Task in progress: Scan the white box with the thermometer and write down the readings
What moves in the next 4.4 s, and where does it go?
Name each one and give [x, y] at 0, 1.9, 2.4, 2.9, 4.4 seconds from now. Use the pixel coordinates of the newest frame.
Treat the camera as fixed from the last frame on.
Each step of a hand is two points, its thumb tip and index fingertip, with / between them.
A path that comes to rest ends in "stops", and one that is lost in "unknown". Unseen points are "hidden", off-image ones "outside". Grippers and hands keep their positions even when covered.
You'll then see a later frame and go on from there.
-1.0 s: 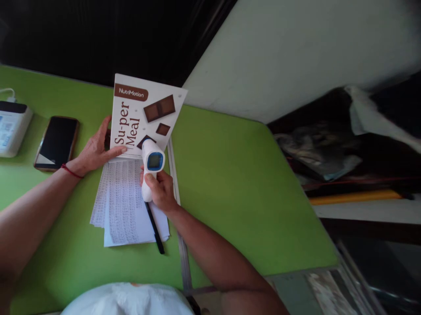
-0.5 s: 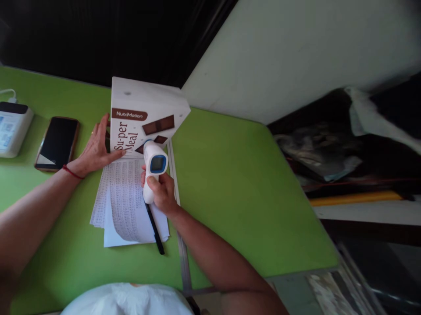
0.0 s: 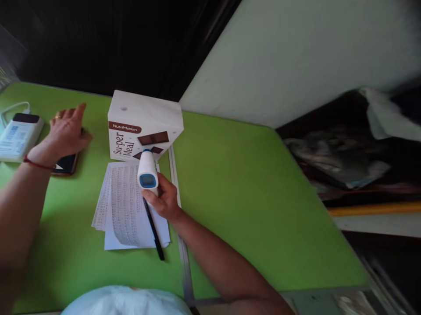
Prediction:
white and blue infrared thermometer: [148, 175] [146, 174] [136, 183] [167, 187] [171, 184]
left hand: [91, 137]/[85, 109] [130, 166]/[125, 126] [129, 164]/[125, 132] [132, 167]/[123, 130] unknown
right hand: [141, 191]/[144, 182] [139, 191]/[142, 181] [136, 199]/[139, 180] [168, 197]/[175, 183] [173, 192]/[178, 182]

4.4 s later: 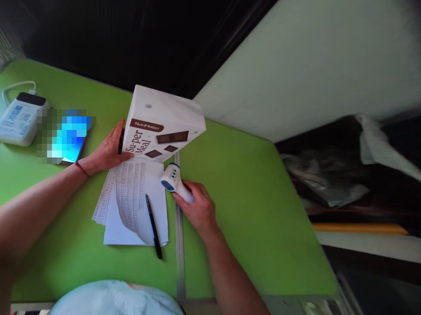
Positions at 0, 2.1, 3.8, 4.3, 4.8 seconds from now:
black pen: [153, 227] [177, 223] [176, 223] [184, 220] [193, 221]
right hand: [174, 191]/[180, 182] [161, 217]/[150, 199] [158, 215]/[150, 200] [165, 209]/[154, 202] [156, 214]/[156, 213]

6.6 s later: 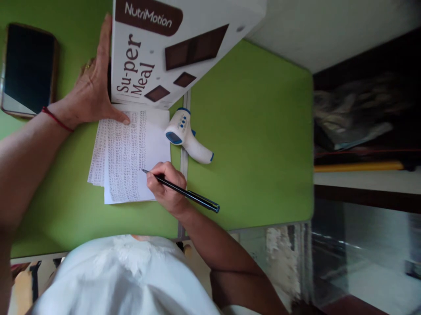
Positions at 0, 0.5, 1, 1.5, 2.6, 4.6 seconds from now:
white Super Meal box: [174, 45] [174, 45] [174, 45] [174, 45] [174, 45] [147, 6]
white and blue infrared thermometer: [187, 136] [187, 136] [187, 136] [187, 136] [187, 136] [179, 130]
black pen: [181, 190] [184, 190] [183, 189] [190, 188] [188, 188] [163, 190]
left hand: [131, 125]/[118, 16] [132, 126]/[120, 14] [132, 128]/[124, 14] [133, 127]/[120, 13] [134, 126]/[125, 11] [116, 84]/[113, 47]
right hand: [147, 173]/[153, 181] [148, 174]/[155, 182] [149, 172]/[155, 181] [152, 173]/[159, 180] [152, 172]/[158, 180] [177, 141]/[184, 125]

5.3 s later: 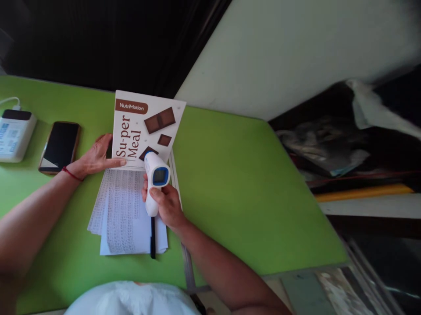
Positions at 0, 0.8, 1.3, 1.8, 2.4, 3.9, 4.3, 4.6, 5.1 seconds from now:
white and blue infrared thermometer: [155, 179] [156, 178] [157, 178] [156, 178] [156, 179] [177, 174] [183, 181] stops
black pen: [153, 233] [153, 233] [153, 233] [153, 233] [153, 233] [153, 233] [153, 233] [157, 220] [154, 225]
left hand: [127, 163]/[124, 142] [128, 166]/[125, 143] [128, 166]/[125, 142] [128, 166]/[125, 142] [127, 167]/[125, 143] [125, 162]/[122, 136] [129, 176]/[126, 136] [132, 171]/[123, 131] [136, 175]/[119, 125]
right hand: [147, 188]/[146, 193] [149, 184]/[147, 193] [148, 185]/[147, 194] [149, 185]/[146, 193] [148, 186]/[145, 192] [178, 186]/[178, 174] [147, 218]/[155, 212] [155, 211]/[153, 208] [160, 218]/[151, 187]

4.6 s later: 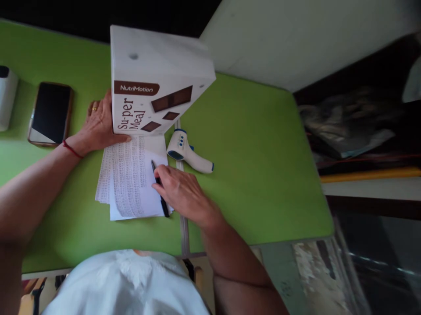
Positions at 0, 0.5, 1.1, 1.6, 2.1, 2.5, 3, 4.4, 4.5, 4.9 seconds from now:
black pen: [160, 189] [164, 186] [185, 197] [180, 196] [181, 197] [181, 197] [186, 195] [189, 196] stops
left hand: [133, 142]/[122, 97] [137, 147]/[118, 89] [137, 153]/[124, 93] [138, 153]/[123, 88] [137, 153]/[124, 85] [133, 148]/[121, 84] [135, 150]/[125, 84] [136, 151]/[126, 85] [135, 149]/[127, 85] [132, 146]/[123, 84]
right hand: [155, 184]/[153, 181] [162, 189]/[154, 159] [153, 191]/[153, 188] [152, 188]/[151, 188] [153, 189]/[152, 189] [154, 187]/[153, 189] [156, 186]/[154, 188] stops

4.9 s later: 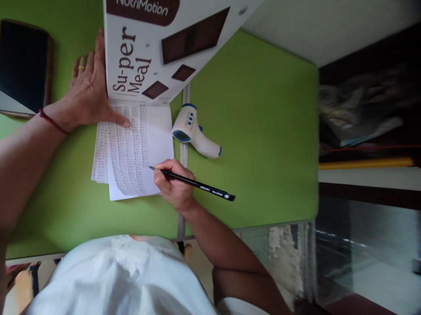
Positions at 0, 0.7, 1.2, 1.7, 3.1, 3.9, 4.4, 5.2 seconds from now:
white Super Meal box: [168, 43] [168, 43] [142, 19] [138, 22] [145, 13] [145, 13] [145, 14] [142, 19]
white and blue infrared thermometer: [194, 132] [194, 132] [178, 129] [156, 106] [153, 108] stops
black pen: [192, 182] [170, 176] [157, 180] stops
left hand: [128, 123]/[116, 33] [129, 102]/[116, 49] [117, 84]/[107, 60] [113, 83]/[106, 74] [114, 79]/[108, 74] [120, 91]/[111, 69] [120, 90]/[110, 70] [120, 92]/[107, 73]
right hand: [154, 170]/[155, 172] [166, 160]/[149, 152] [178, 141]/[181, 128] [147, 118]/[147, 123] [140, 120]/[143, 132] stops

